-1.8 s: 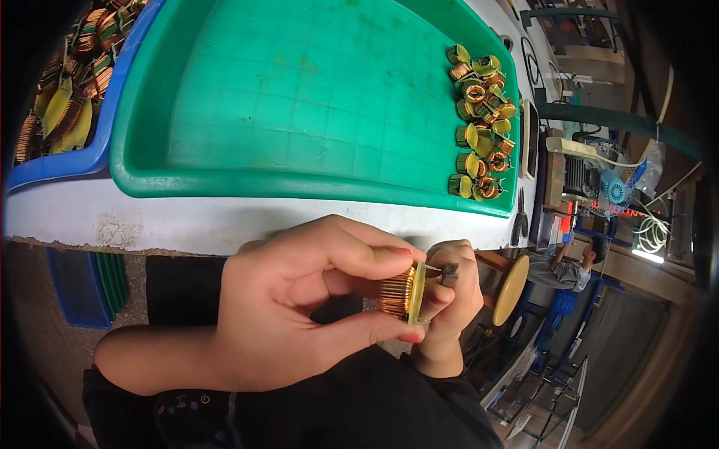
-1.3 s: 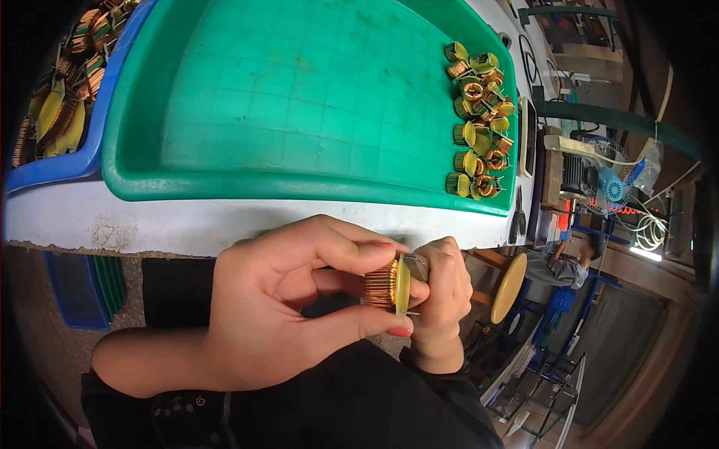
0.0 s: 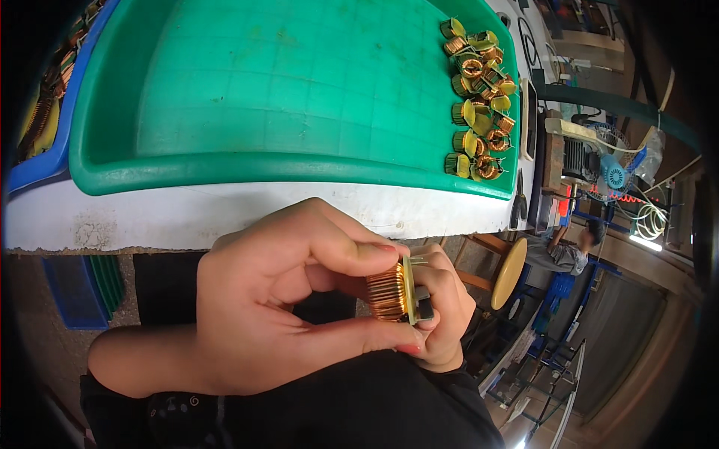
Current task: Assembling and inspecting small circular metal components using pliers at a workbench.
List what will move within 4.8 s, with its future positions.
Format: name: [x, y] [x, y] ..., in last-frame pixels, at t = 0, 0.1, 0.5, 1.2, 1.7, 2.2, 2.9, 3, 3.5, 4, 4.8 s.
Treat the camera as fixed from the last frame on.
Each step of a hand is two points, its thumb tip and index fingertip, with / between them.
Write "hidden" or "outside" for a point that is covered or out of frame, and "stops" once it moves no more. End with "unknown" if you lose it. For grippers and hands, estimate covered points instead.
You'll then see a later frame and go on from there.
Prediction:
copper coil with yellow base: [392, 290] [389, 285] [384, 285] [389, 286] [381, 278] [377, 313] [321, 315] [322, 311] [324, 333] [328, 370] [299, 279]
pliers with green handles: [424, 305] [430, 293] [420, 311] [440, 304] [415, 302] [542, 152] [500, 45] [501, 46] [511, 49] [507, 284] [424, 263]
copper coil with yellow base: hidden hidden hidden hidden hidden hidden hidden hidden hidden [449, 313] [371, 253]
left hand: [389, 362]/[383, 270] [389, 360]/[378, 265] [384, 362]/[373, 267] [387, 347]/[377, 272] [378, 336]/[369, 269] [396, 362]/[389, 284] [379, 330]/[370, 328] [372, 324]/[362, 322] [356, 293]/[351, 298] [386, 333]/[404, 311] [360, 311]/[356, 202]
right hand: [407, 309]/[396, 275] [414, 301]/[400, 271] [396, 317]/[388, 287] [391, 313]/[392, 283] [391, 311]/[392, 281] [517, 130]/[528, 131] [485, 73]/[504, 70] [488, 74]/[505, 70] [491, 85]/[505, 77] [417, 348]/[474, 296] [409, 287]/[421, 268]

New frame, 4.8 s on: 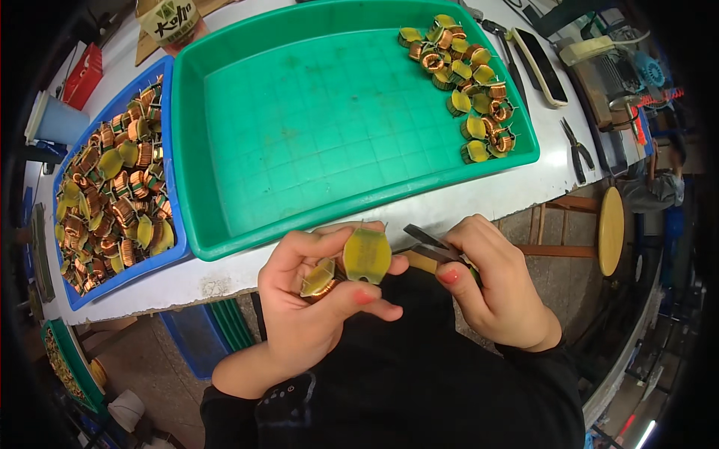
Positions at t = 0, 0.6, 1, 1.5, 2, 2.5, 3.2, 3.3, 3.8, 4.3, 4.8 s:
copper coil with yellow base: [320, 280] [334, 295] [337, 296] [342, 298] [346, 300] [335, 283] [343, 283] [346, 285] [354, 286] [348, 286] [341, 284]
pliers with green handles: [443, 251] [426, 262] [428, 264] [434, 266] [442, 265] [454, 242] [437, 270] [437, 271] [429, 261] [432, 260] [447, 274]
copper coil with yellow base: [366, 255] [388, 285] [393, 286] [398, 288] [402, 285] [388, 273] [397, 284] [401, 285] [399, 273] [402, 268] [395, 265]
left hand: [369, 295]/[346, 226] [395, 323]/[369, 261] unknown
right hand: [434, 274]/[442, 256] [419, 285]/[431, 264] [419, 284]/[439, 267] [424, 282]/[444, 263] [426, 269]/[452, 255] [439, 266]/[455, 248] [419, 285]/[437, 259] [417, 287]/[436, 258] [416, 281]/[443, 259] [413, 272]/[443, 249] [424, 286]/[442, 259]

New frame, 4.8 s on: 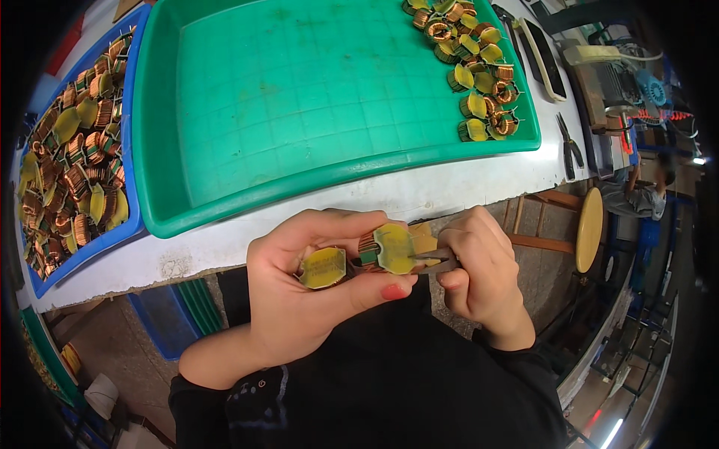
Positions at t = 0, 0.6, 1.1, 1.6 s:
pliers with green handles: [442, 260] [429, 267] [434, 259] [440, 251]
copper coil with yellow base: [389, 248] [395, 259] [393, 263] [402, 276]
left hand: [399, 289]/[381, 219] [400, 300]/[390, 237] [375, 273]/[395, 230] [383, 263]/[417, 262]
right hand: [416, 273]/[435, 244] [401, 285]/[433, 256] [428, 263]/[444, 243] [423, 266]/[435, 245]

